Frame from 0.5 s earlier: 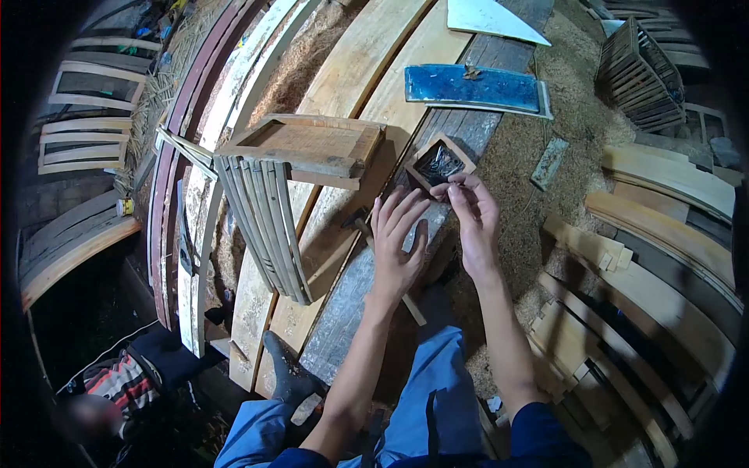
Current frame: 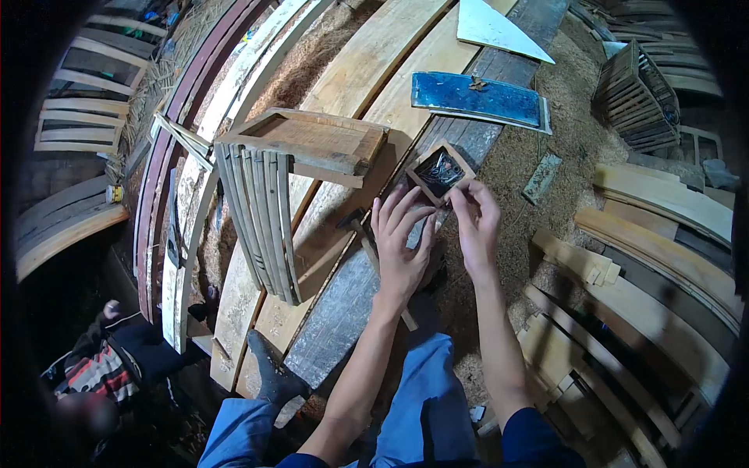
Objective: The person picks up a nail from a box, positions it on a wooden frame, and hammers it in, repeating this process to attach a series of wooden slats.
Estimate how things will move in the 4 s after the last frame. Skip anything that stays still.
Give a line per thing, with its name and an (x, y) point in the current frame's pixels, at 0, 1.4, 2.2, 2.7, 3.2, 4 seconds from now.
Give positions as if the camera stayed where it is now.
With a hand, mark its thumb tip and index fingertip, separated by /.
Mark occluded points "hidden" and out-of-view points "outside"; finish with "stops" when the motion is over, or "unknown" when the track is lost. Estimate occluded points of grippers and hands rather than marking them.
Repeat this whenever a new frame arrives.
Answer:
small metal nail: hidden hidden (437, 208) (403, 229) (336, 239) (266, 177)
wooden-handled hammer: (378, 264) (378, 264) (378, 264) (378, 264) (375, 268) (341, 280)
right hand: (452, 191)/(453, 188) (429, 177)/(428, 165) (442, 215)/(442, 200) (423, 235)/(426, 219) (374, 273)/(383, 239) (343, 280)/(364, 263)

